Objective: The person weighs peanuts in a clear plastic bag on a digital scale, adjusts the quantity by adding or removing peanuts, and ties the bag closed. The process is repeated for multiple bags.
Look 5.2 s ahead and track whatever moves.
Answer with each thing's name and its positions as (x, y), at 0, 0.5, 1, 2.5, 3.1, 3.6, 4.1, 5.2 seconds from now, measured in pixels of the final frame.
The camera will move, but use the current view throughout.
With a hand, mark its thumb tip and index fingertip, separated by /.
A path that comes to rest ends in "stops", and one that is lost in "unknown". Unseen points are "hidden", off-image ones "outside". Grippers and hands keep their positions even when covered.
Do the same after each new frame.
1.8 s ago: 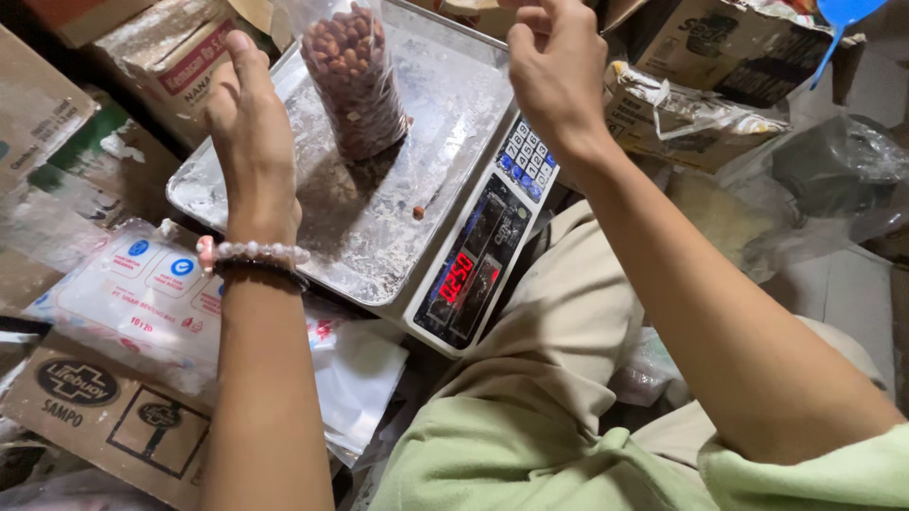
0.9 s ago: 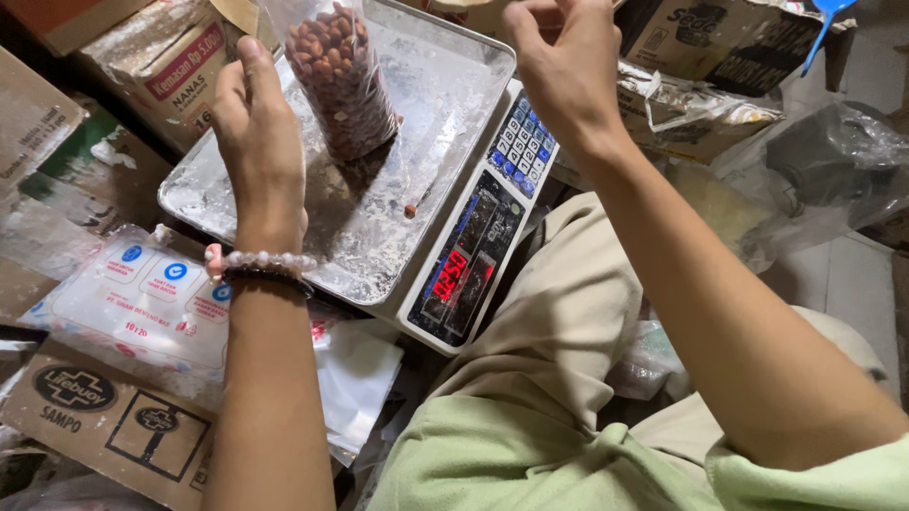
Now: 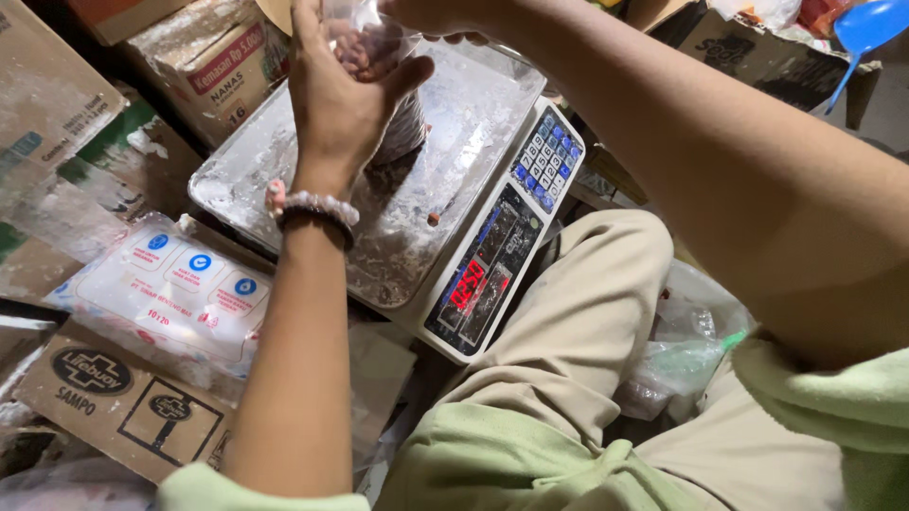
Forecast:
clear plastic bag of peanuts: (384, 82) (396, 101) (398, 103) (416, 106) (419, 110) (421, 113) (421, 114) (417, 124)
left hand: (429, 57)/outside (434, 56)/(392, 6) (368, 85)/(385, 62) (420, 45)/(419, 72) (426, 54)/(433, 66) (447, 56)/(427, 78) (437, 59)/(419, 76) (425, 41)/(422, 42)
right hand: outside/(419, 24) (387, 15)/(431, 59) (386, 19)/(430, 68) (440, 132)/(470, 152) (458, 223)/(508, 117) (425, 84)/(452, 42) (388, 76)/(424, 60) (371, 62)/(398, 30)

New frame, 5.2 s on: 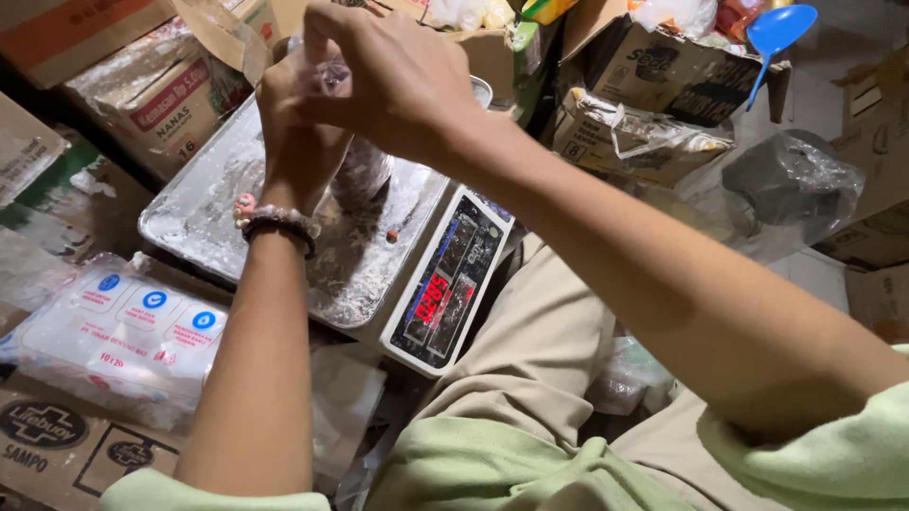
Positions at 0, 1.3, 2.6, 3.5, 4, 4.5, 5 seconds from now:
clear plastic bag of peanuts: (359, 149) (340, 184) (352, 147) (346, 158) (342, 159) (339, 156) (345, 148)
left hand: (362, 69)/(358, 70) (360, 71)/(353, 102) (361, 93)/(366, 91) (347, 107)/(360, 123) (352, 90)/(365, 104) (337, 91)/(351, 104) (360, 96)/(373, 95)
right hand: (304, 93)/(329, 62) (289, 113)/(332, 151) (333, 58)/(336, 39) (320, 92)/(359, 116) (303, 104)/(357, 140) (356, 123)/(368, 108) (353, 49)/(352, 55)

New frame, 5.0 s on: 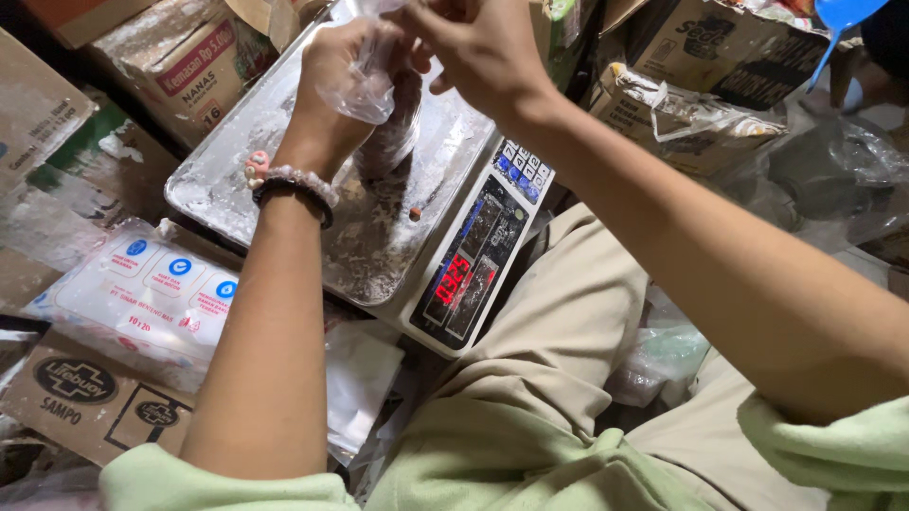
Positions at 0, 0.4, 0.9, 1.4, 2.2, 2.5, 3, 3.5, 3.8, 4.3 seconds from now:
clear plastic bag of peanuts: (386, 114) (392, 105) (392, 106) (390, 106) (372, 92) (380, 122) (382, 121) (390, 114) (392, 117) (395, 123)
left hand: (405, 58)/(418, 58) (389, 45)/(391, 65) (380, 22)/(378, 56) (398, 18)/(377, 48) (392, 47)/(385, 62) (382, 63)/(363, 51) (387, 59)/(373, 31) (372, 39)/(382, 52) (406, 37)/(400, 52) (411, 86)/(417, 60)
right hand: (402, 6)/(400, 13) (371, 30)/(416, 44) (362, 14)/(387, 25) (391, 27)/(382, 34) (376, 42)/(411, 88) (362, 59)/(410, 114) (403, 71)/(449, 123) (401, 46)/(387, 7) (388, 69)/(389, 38) (393, 64)/(413, 69)

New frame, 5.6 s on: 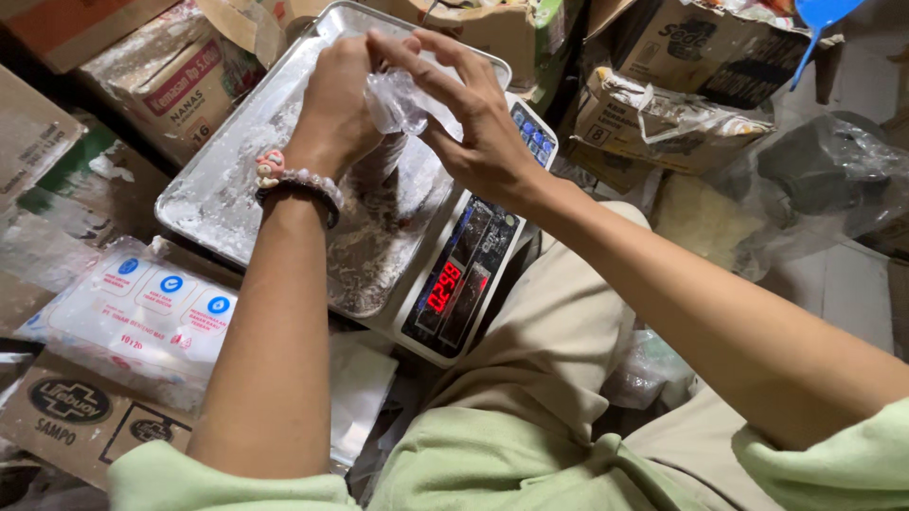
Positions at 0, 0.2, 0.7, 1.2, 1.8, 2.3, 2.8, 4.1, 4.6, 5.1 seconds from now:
clear plastic bag of peanuts: (386, 136) (379, 137) (375, 136) (372, 132) (345, 149) (389, 155) (402, 167) (385, 143) (368, 119) (356, 107)
left hand: (418, 58)/(415, 43) (422, 78)/(413, 63) (421, 67)/(416, 73) (406, 86)/(400, 79) (377, 61)/(399, 75) (420, 61)/(420, 91) (457, 98)/(458, 123) (384, 85)/(410, 64) (365, 34)/(352, 43) unknown
right hand: (409, 124)/(392, 49) (390, 105)/(369, 66) (371, 83)/(351, 78) (398, 73)/(370, 100) outside/(404, 12) (448, 45)/(463, 17) (465, 98)/(487, 98) (418, 35)/(420, 38) outside/(366, 42) (362, 7)/(361, 50)

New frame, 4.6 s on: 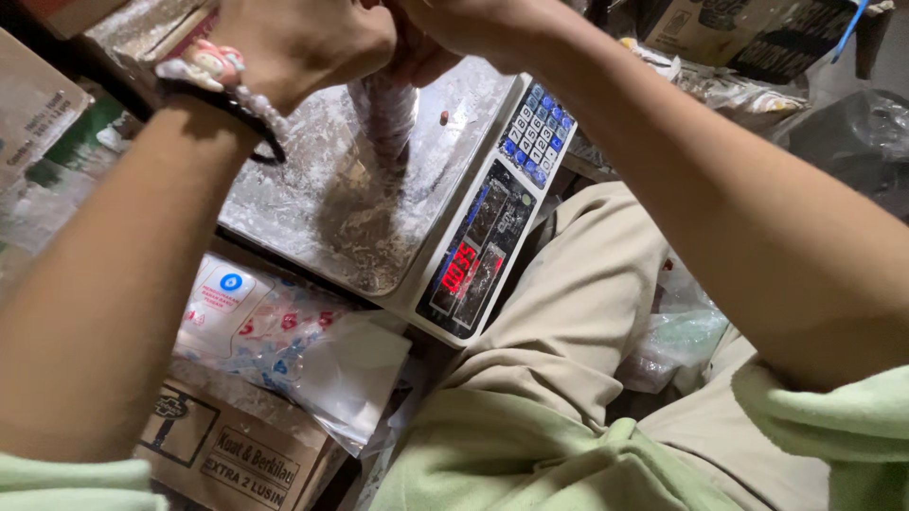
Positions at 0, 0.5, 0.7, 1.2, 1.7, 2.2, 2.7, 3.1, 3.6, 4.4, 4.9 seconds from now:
clear plastic bag of peanuts: (388, 102) (376, 90) (387, 88) (390, 95) (388, 90) (392, 108) (376, 143) (382, 142) (386, 134) (395, 127) (399, 140)
right hand: outside/(387, 24) outside/(381, 32) outside/(394, 37) (395, 84)/(381, 92) (372, 156)/(355, 140) (382, 85)/outside (364, 93)/(404, 16) (368, 78)/(391, 46) (374, 48)/(375, 49) (375, 47)/(397, 44) (384, 75)/(398, 61)

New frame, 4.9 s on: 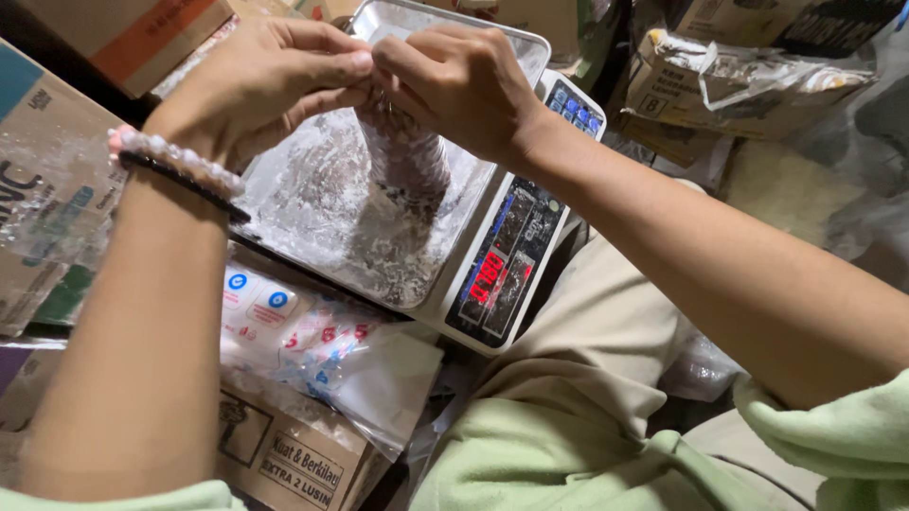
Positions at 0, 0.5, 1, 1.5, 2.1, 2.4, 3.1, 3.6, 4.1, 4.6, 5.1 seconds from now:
clear plastic bag of peanuts: (403, 142) (403, 143) (400, 134) (403, 128) (412, 130) (411, 134) (368, 116) (394, 137) (447, 151) (618, 189) (729, 239)
left hand: (359, 59)/(371, 57) (370, 71)/(364, 86) (381, 50)/(380, 82) (393, 59)/(389, 35) (387, 62)/(387, 49) (388, 60)/(390, 58) (411, 125)/(355, 91) (419, 125)/(390, 123) (467, 134)/(450, 143) (659, 177)/(643, 181) (776, 231)/(746, 251)
right hand: (383, 81)/(394, 65) (391, 87)/(387, 70) (382, 62)/(399, 58) (396, 45)/(403, 48) (424, 29)/(417, 49) (442, 16)/(431, 32) (459, 93)/(447, 89) (453, 132)/(450, 135) (480, 148)/(478, 132) (641, 193)/(647, 175) (734, 250)/(726, 246)

